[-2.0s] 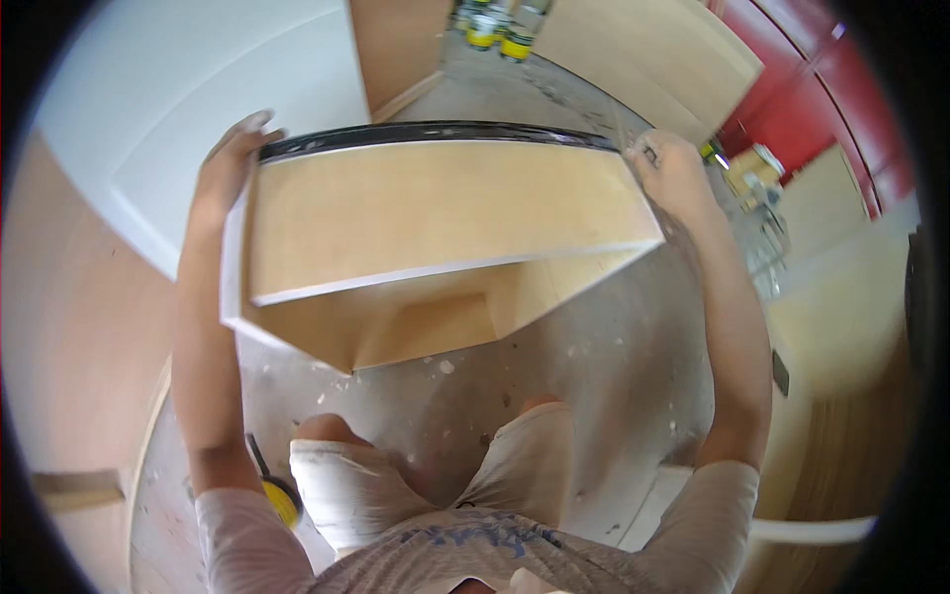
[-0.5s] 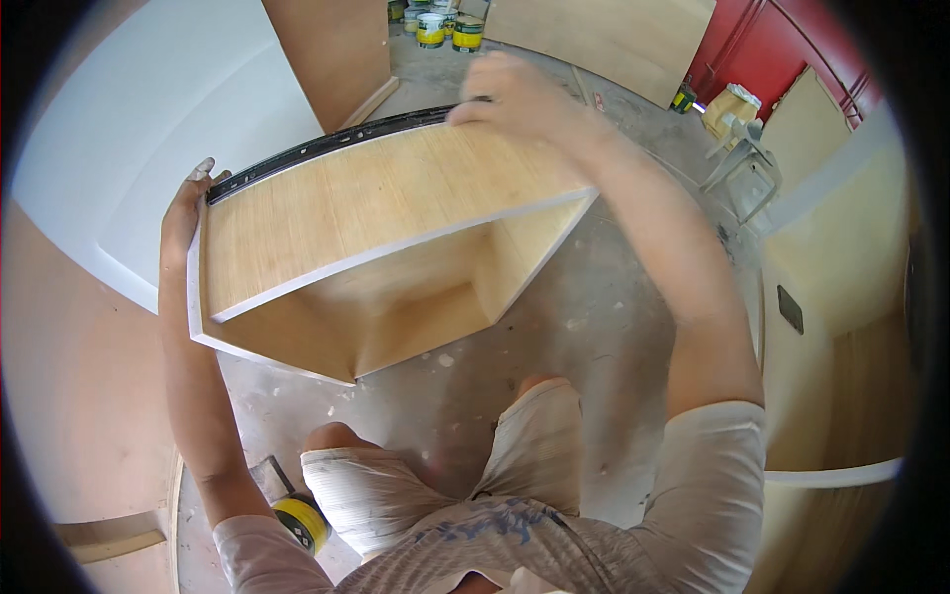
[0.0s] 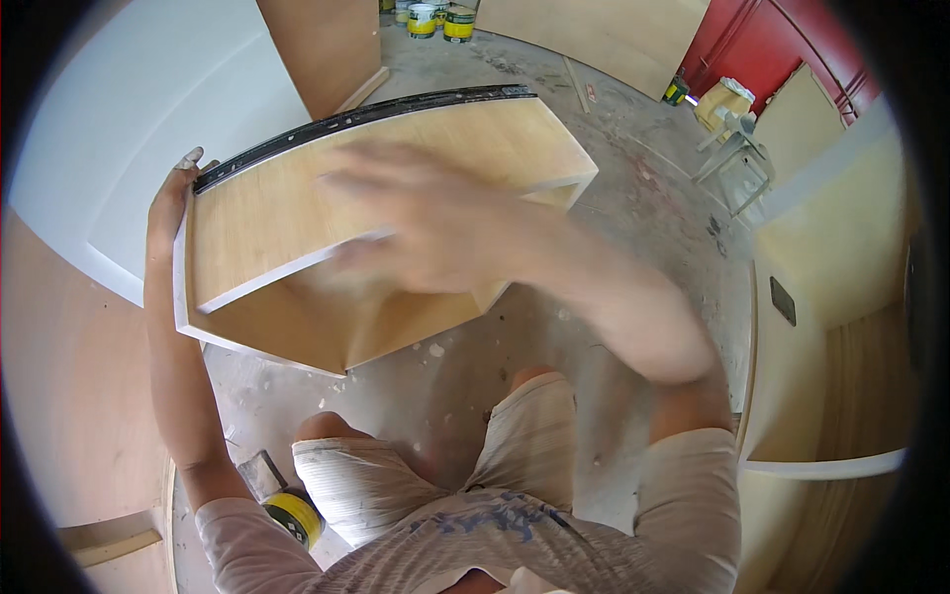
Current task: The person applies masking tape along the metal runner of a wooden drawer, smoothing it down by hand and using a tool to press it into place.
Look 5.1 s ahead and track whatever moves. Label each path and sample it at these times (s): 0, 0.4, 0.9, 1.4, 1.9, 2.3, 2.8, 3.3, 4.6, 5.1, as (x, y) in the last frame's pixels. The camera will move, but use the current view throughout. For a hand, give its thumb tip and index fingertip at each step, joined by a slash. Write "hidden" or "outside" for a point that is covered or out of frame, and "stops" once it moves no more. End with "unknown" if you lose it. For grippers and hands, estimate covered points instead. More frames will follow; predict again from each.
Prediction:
wooden drawer with black metal runner: (371, 238) (387, 233) (379, 230) (363, 229) (421, 241) (468, 258) (493, 250) (533, 255) (491, 248) (491, 259)
left hand: (189, 165)/(203, 149) (193, 163)/(207, 147) (192, 165)/(206, 149) (186, 167)/(196, 179) (214, 264)/(250, 243) (320, 357)/(300, 314) (521, 403)/(462, 347) (595, 262)/(544, 216) (276, 533)/(273, 528) (375, 559)/(374, 558)
right hand: (361, 244)/(355, 168) (598, 173)/(606, 158) (587, 194)/(611, 160) (403, 238)/(431, 186) (496, 129)/(490, 119) (469, 189)/(441, 152) (472, 185)/(482, 170) (499, 125)/(499, 121) (420, 326)/(439, 273) (376, 358)/(386, 320)

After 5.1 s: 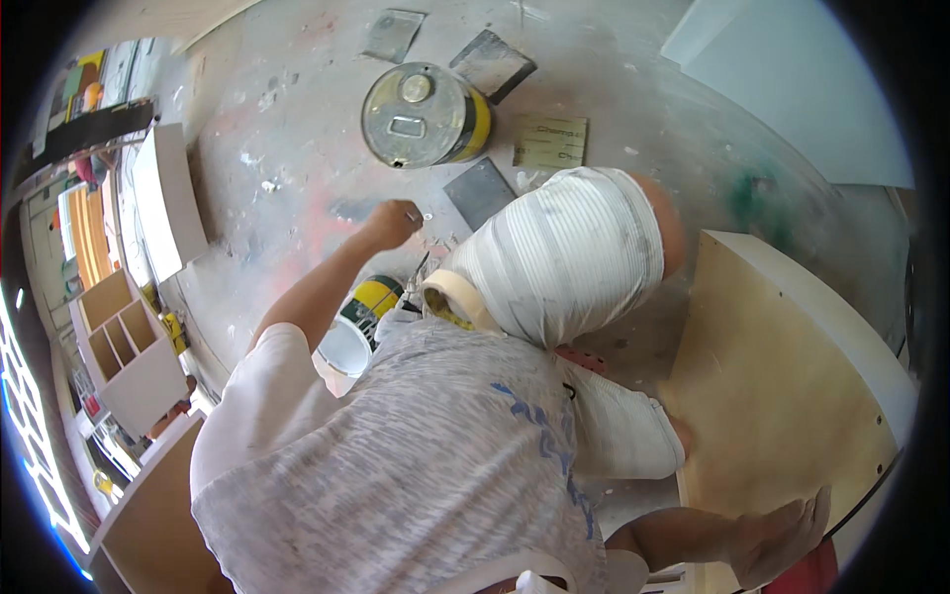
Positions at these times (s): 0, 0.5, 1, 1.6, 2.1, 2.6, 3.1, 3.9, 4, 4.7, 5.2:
roll of masking tape: (457, 304) (458, 301) (737, 475) (804, 558) (808, 460) (783, 453) hidden hidden hidden hidden hidden
left hand: (417, 224)/(417, 220) (436, 293)/(438, 272) (762, 443)/(787, 459) (749, 584)/outside (788, 479)/(810, 478) (773, 525)/(826, 499) unknown
right hand: (803, 502)/(818, 495) (769, 460)/(778, 463) (706, 551)/(728, 570) unknown

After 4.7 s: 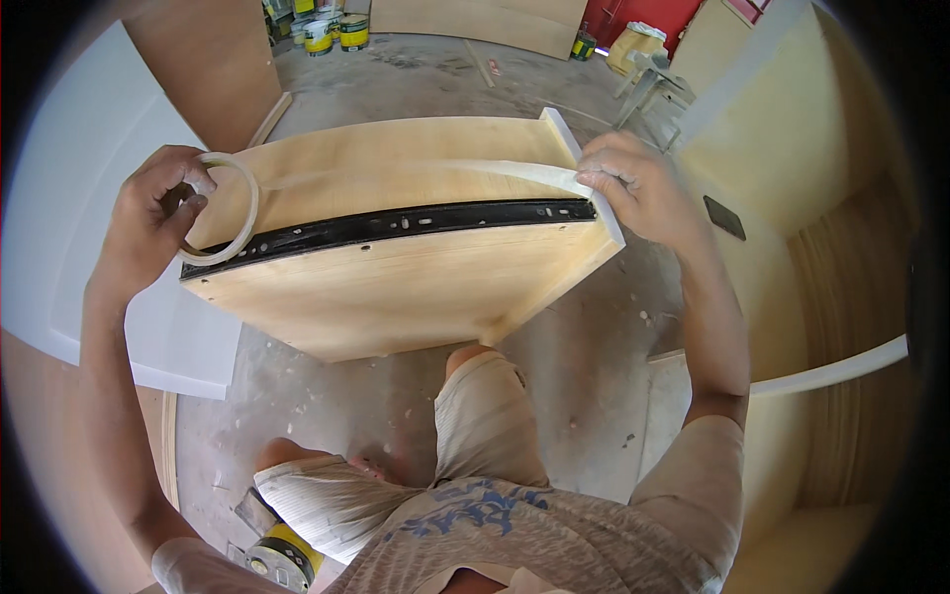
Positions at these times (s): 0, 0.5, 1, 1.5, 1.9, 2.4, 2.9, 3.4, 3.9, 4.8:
roll of masking tape: (212, 208) (204, 219) (213, 208) (190, 226) (152, 267) (151, 264) (119, 298) (152, 295) (161, 287) (165, 269)
left hand: (189, 196)/(198, 185) (181, 207)/(188, 193) (186, 229)/(207, 177) (168, 205)/(169, 177) (147, 245)/(151, 225) (143, 246)/(147, 229) (126, 274)/(136, 255) (130, 259)/(148, 235) (123, 272)/(141, 244) (147, 316)/(137, 248)
right hand: (588, 175)/(583, 171) (583, 189)/(573, 182) (568, 226)/(574, 192) (578, 224)/(581, 190) (580, 220)/(584, 188) (578, 221)/(583, 189) (571, 220)/(575, 179) (581, 233)/(571, 189) (530, 227)/(525, 186) (427, 186)/(414, 179)

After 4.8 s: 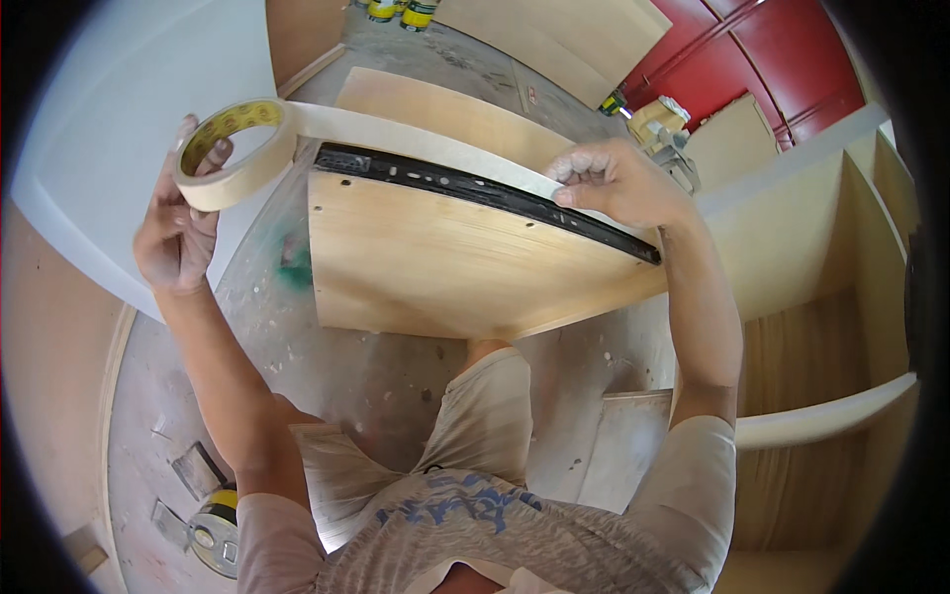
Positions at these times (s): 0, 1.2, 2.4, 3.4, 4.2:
roll of masking tape: (236, 153) (230, 155) (226, 163) (187, 163) (226, 166)
left hand: (191, 200)/(205, 115) (194, 119)/(207, 99) (199, 125)/(210, 109) (176, 130)/(179, 116) (199, 132)/(204, 116)
right hand: (561, 195)/(545, 184) (501, 171)/(487, 164) (359, 119)/(361, 129) (642, 273)/(643, 238) (474, 204)/(448, 151)

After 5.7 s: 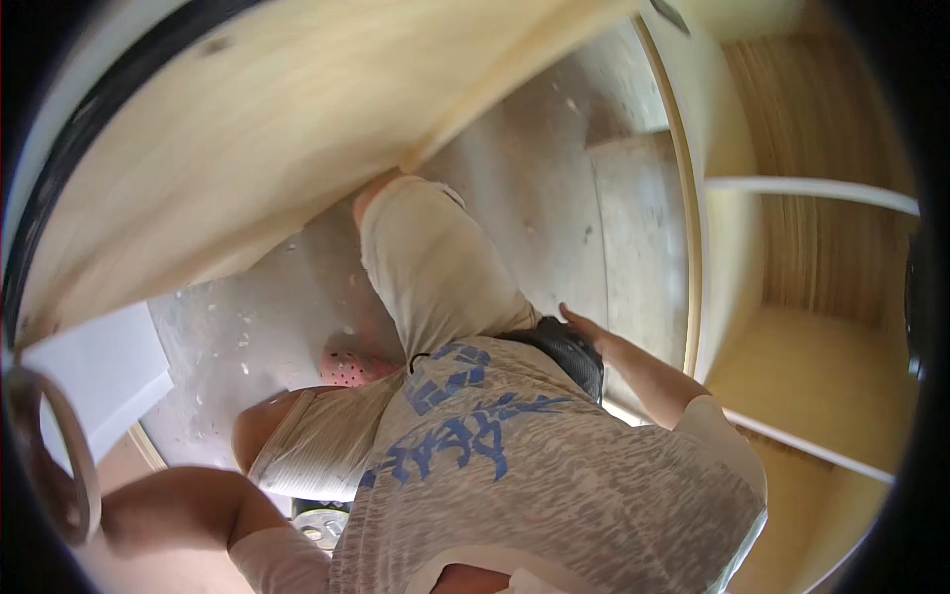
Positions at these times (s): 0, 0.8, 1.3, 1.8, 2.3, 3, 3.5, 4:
right hand: (560, 290)/(555, 315) (553, 308)/(532, 334) (556, 309)/(537, 337) (585, 313)/(566, 347) (581, 317)/(562, 346) (575, 321)/(556, 348) stops

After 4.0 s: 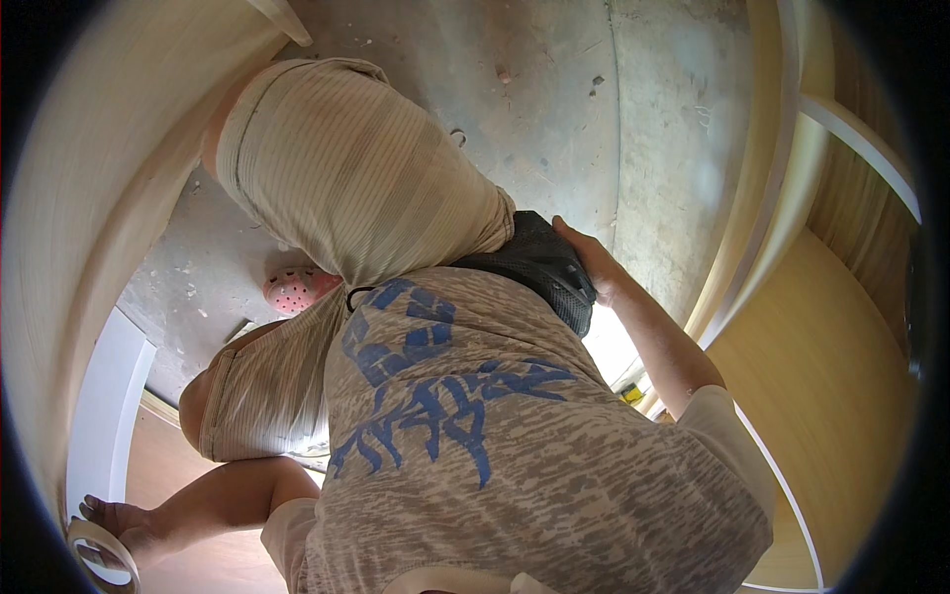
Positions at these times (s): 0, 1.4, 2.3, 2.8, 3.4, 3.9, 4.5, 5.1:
roll of masking tape: (102, 557) (97, 487) (107, 562) (116, 574) (121, 556) (119, 554) (108, 552) (131, 573)
right hand: (556, 215)/(532, 238) (123, 487)/(108, 492) (131, 556)/(119, 578) (149, 576)/outside (161, 551)/(150, 569) (162, 554)/(155, 570) (150, 546)/(149, 578) (167, 562)/(160, 589)

